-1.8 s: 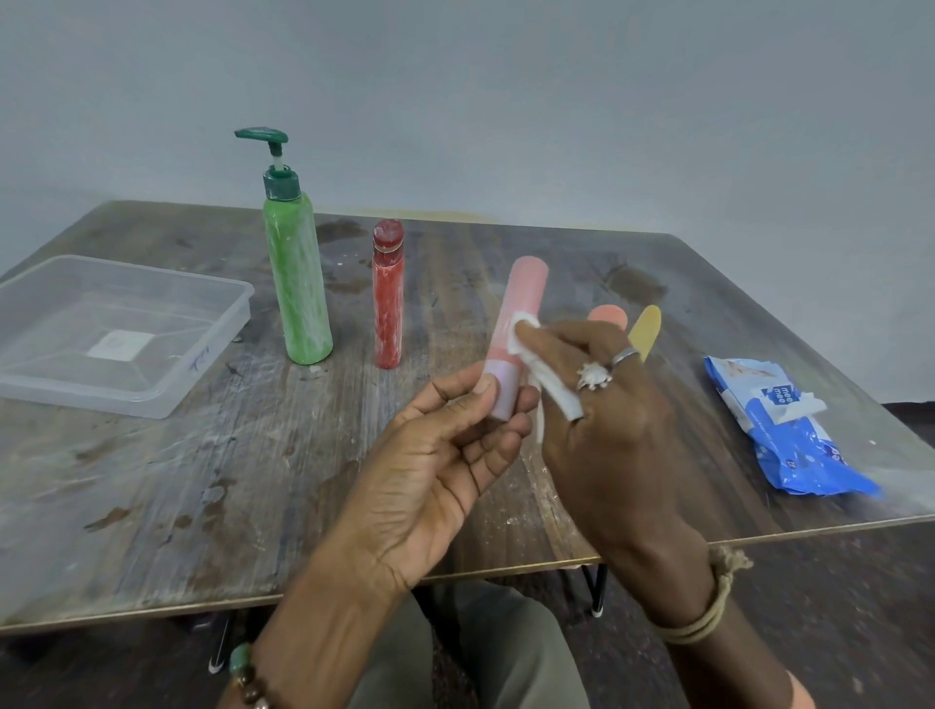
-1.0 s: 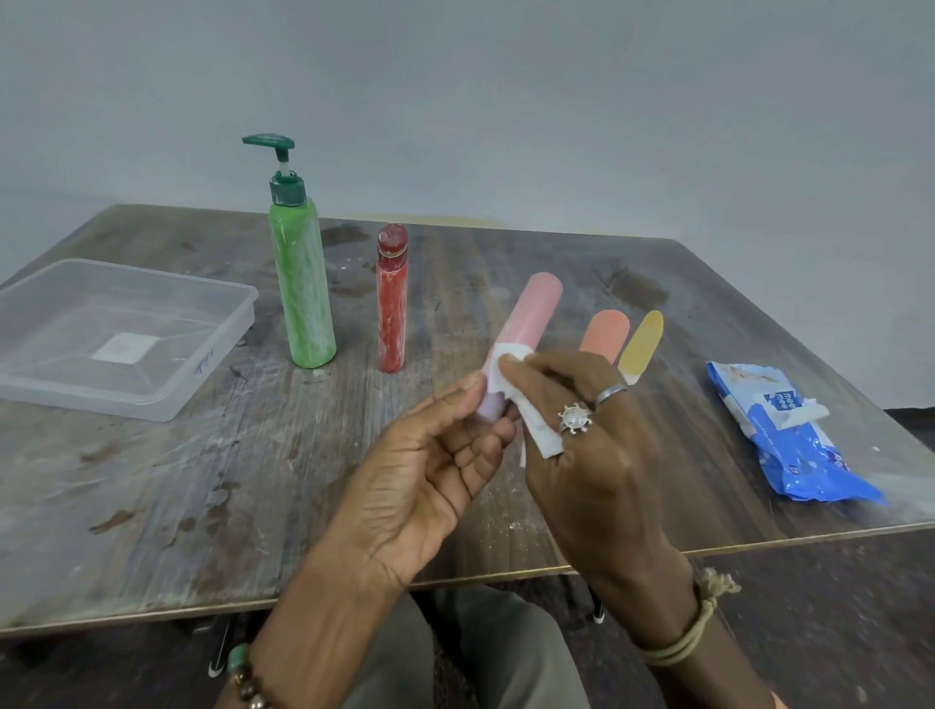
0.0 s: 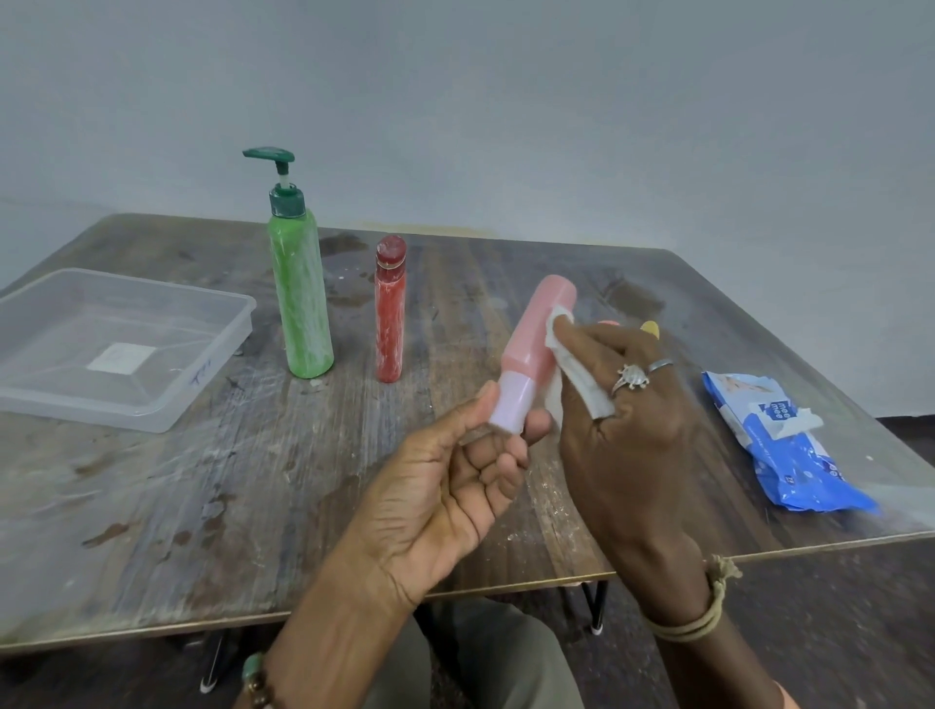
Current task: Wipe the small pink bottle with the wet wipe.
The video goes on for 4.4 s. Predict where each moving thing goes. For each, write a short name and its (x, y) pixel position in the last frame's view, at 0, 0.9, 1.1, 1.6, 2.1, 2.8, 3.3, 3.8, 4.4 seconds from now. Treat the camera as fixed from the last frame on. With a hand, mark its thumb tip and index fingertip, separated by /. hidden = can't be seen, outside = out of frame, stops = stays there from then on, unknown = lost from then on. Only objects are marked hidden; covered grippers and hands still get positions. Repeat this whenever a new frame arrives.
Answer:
small pink bottle with pale cap: (533, 351) (534, 320) (536, 320) (538, 341) (532, 341) (518, 330) (524, 330) (523, 347) (514, 346)
white wet wipe: (571, 365) (575, 362) (575, 359) (620, 311) (566, 376) (549, 397) (549, 411) (563, 394) (547, 374)
left hand: (497, 398)/(531, 405) (499, 363)/(529, 371) (501, 363)/(533, 370) (501, 391)/(541, 391) (503, 389)/(536, 392) (512, 401)/(527, 399) (503, 397)/(505, 364) (519, 411)/(507, 376) (507, 410)/(510, 387)
right hand: (578, 360)/(579, 320) (558, 362)/(565, 321) (567, 352)/(572, 314) (621, 302)/(621, 266) (572, 365)/(565, 326) (547, 381)/(547, 338) (559, 393)/(562, 346) (558, 392)/(567, 345) (568, 370)/(560, 322)

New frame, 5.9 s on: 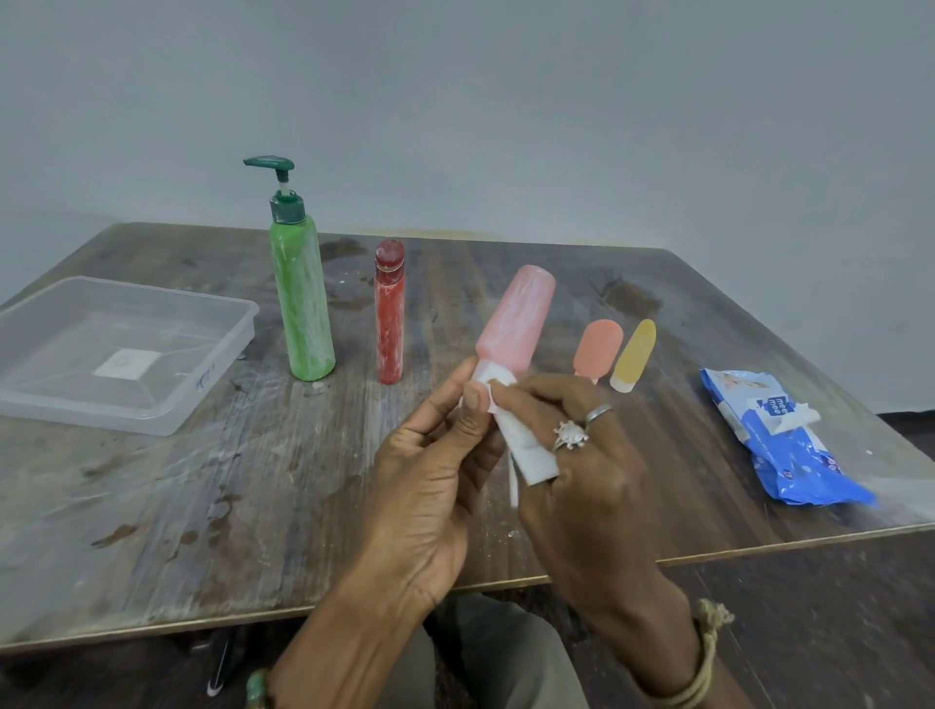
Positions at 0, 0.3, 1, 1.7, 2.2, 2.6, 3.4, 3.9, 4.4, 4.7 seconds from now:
small pink bottle with pale cap: (508, 339) (511, 335) (505, 345) (509, 344) (510, 351) (514, 361) (506, 349) (510, 353) (513, 370) (501, 345)
white wet wipe: (517, 433) (536, 412) (533, 384) (535, 400) (514, 413) (543, 377) (519, 406) (553, 368) (579, 331) (539, 393)
left hand: (488, 396)/(487, 365) (493, 407)/(506, 380) (501, 405)/(524, 400) (489, 400)/(513, 391) (495, 409)/(511, 397) (496, 415)/(513, 397) (495, 419)/(494, 382) (512, 421)/(487, 373) (503, 441)/(492, 393) (492, 410)/(494, 386)
right hand: (524, 405)/(520, 369) (498, 408)/(509, 378) (547, 380)/(537, 335) (517, 414)/(511, 381) (530, 401)/(526, 362) (552, 385)/(545, 343) (524, 401)/(514, 363) (550, 364)/(545, 326) (583, 330)/(576, 293) (534, 381)/(532, 346)

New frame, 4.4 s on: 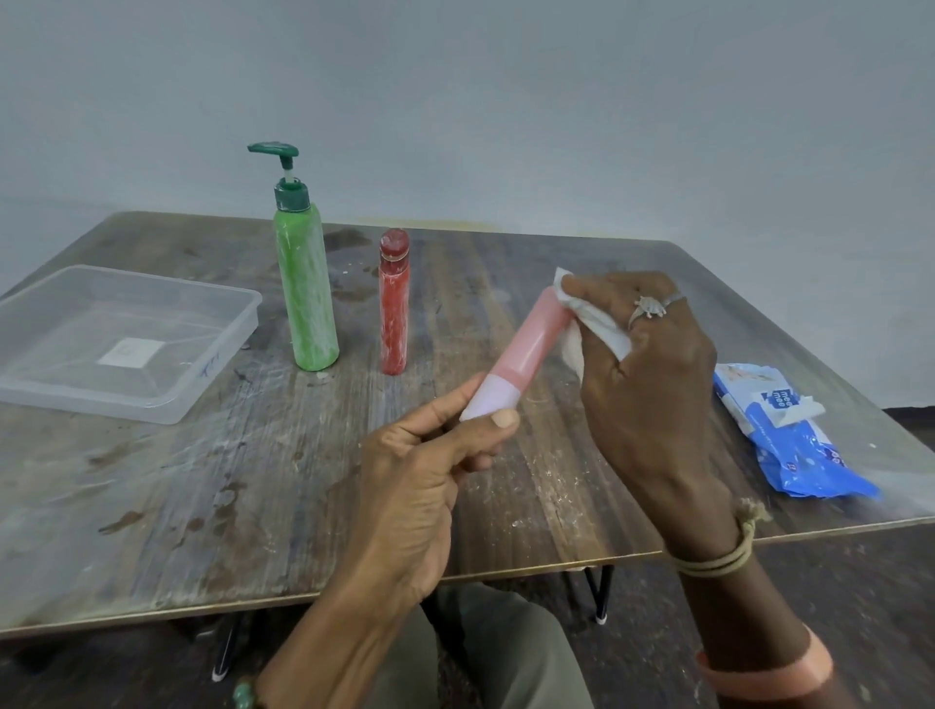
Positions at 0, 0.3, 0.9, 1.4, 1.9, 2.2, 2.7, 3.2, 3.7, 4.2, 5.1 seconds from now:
small pink bottle with pale cap: (520, 358) (508, 333) (492, 326) (486, 333) (480, 327) (472, 319) (502, 321) (498, 322) (519, 367) (503, 335) (526, 361)
white wet wipe: (586, 320) (545, 382) (542, 372) (494, 400) (524, 393) (525, 393) (518, 387) (523, 387) (519, 332) (593, 396) (645, 336)
left hand: (510, 429)/(498, 382) (499, 398)/(500, 375) (487, 391)/(500, 384) (461, 379)/(494, 394) (475, 389)/(489, 403) (453, 368)/(495, 402) (484, 390)/(468, 371) (494, 392)/(467, 371) (489, 419)/(480, 416) (483, 407)/(449, 371) (518, 409)/(498, 375)
right hand: (590, 320)/(583, 282) (541, 371)/(539, 335) (531, 371)/(526, 338) (514, 419)/(482, 370) (516, 378)/(517, 354) (509, 380)/(505, 358) (518, 376)/(510, 347) (513, 359)/(508, 328) (555, 339)/(540, 312) (597, 382)/(584, 359) (637, 318)/(642, 277)

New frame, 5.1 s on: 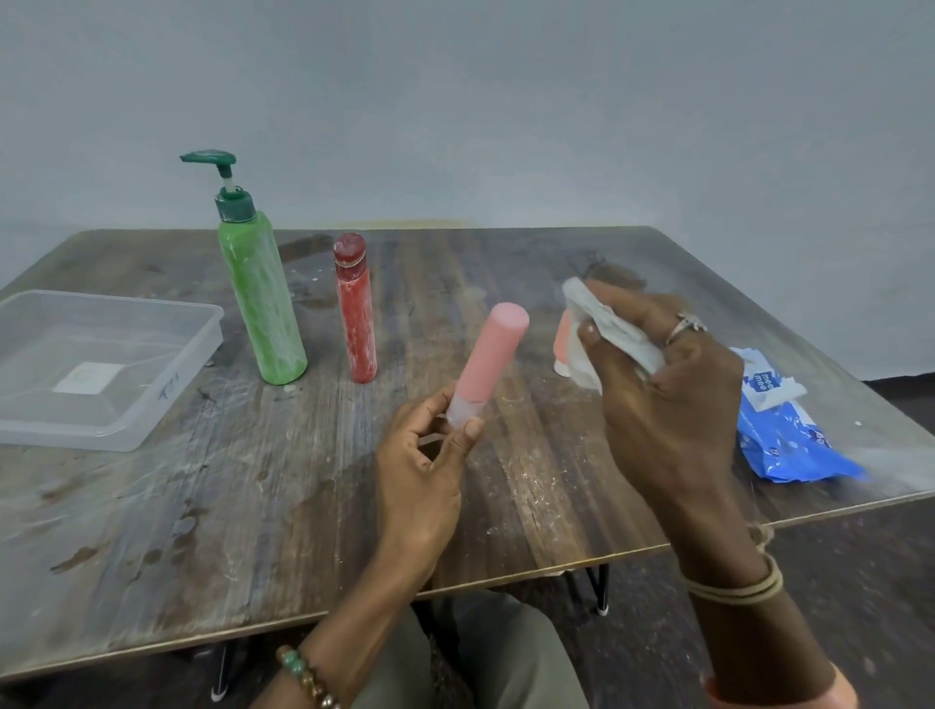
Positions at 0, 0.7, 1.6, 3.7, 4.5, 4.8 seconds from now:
small pink bottle with pale cap: (486, 365) (491, 375) (492, 403) (484, 378) (451, 380) (462, 393)
white wet wipe: (600, 335) (572, 361) (573, 367) (550, 356) (481, 384) (553, 359)
left hand: (481, 416)/(459, 381) (463, 420)/(455, 387) (449, 436)/(477, 431) (464, 452)/(457, 425) (444, 441)/(417, 420) (433, 468)/(409, 418)
right hand: (592, 316)/(594, 273) (553, 353)/(550, 317) (543, 354)/(530, 324) (566, 352)/(578, 302) (518, 377)/(501, 347) (552, 348)/(524, 327)

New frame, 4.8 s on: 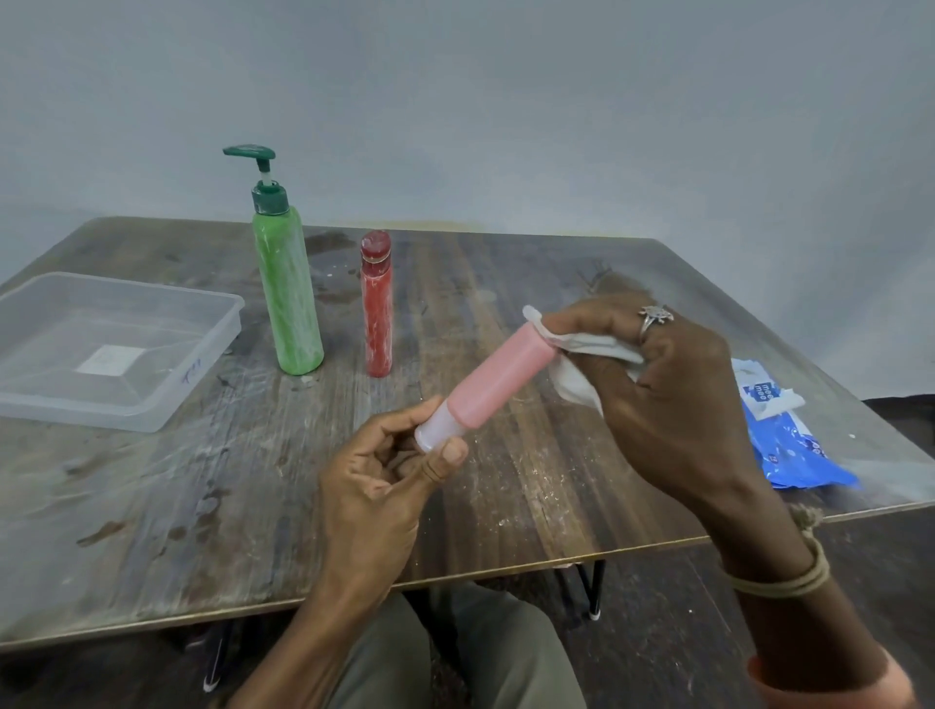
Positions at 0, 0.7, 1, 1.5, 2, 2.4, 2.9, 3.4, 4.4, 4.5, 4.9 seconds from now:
small pink bottle with pale cap: (489, 384) (487, 392) (480, 389) (487, 411) (490, 410) (436, 369) (445, 364) (457, 357) (454, 375) (445, 372) (517, 335)
white wet wipe: (579, 355) (587, 395) (588, 377) (571, 373) (586, 398) (542, 418) (499, 437) (494, 450) (509, 456) (524, 450) (562, 424)
left hand: (459, 454)/(437, 406) (430, 425)/(421, 385) (432, 422)/(443, 411) (441, 429)/(474, 457) (443, 440)/(422, 413) (453, 424)/(480, 426) (447, 417)/(487, 410) (471, 436)/(475, 413) (482, 443)/(484, 423) (480, 436)/(476, 411) (534, 376)/(521, 355)
right hand: (577, 345)/(553, 323) (575, 372)/(557, 356) (581, 352)/(549, 335) (567, 362)/(541, 341) (575, 376)/(557, 363) (536, 413)/(529, 384) (499, 430)/(485, 390) (487, 441)/(476, 401) (505, 433)/(502, 412) (521, 430)/(522, 405) (554, 407)/(547, 367)

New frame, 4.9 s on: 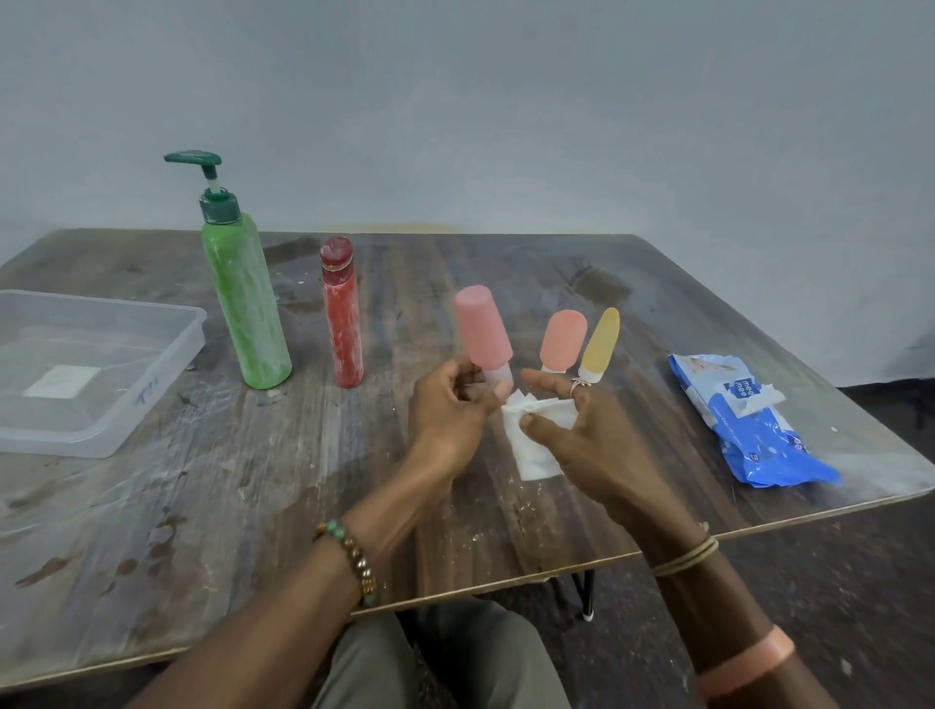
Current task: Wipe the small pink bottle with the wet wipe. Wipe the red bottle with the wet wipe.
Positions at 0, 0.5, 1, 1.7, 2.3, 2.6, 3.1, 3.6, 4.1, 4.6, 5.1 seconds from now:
small pink bottle with pale cap: (486, 341) (514, 322) (509, 327) (509, 330) (499, 332) stops
white wet wipe: (535, 433) (531, 410) (514, 400) (516, 401) (474, 367) (415, 286) (326, 231) (319, 247) (319, 228) (419, 262) (367, 388)
red bottle with dark red cap: (342, 313) (342, 313) (342, 313) (342, 313) (342, 313) (342, 313) (339, 310) (337, 316) (339, 309) (323, 316) (350, 445)
left hand: (506, 383)/(492, 361) (517, 357)/(507, 344) (514, 365)/(503, 349) (506, 368)/(495, 347) (370, 275)/(353, 241) (339, 281)/(294, 241) (357, 261)/(340, 257) (353, 257)/(345, 283) (345, 255)/(345, 267) (332, 260)/(313, 250) (348, 403)/(318, 364)
right hand: (525, 415)/(517, 374) (527, 397)/(511, 372) (509, 392)/(507, 388) (513, 402)/(511, 396) (462, 344)/(462, 329) (400, 247)/(397, 251) (333, 236)/(327, 229) (334, 257)/(314, 255) (318, 237)/(306, 241) (432, 254)/(412, 221) (368, 377)/(342, 343)

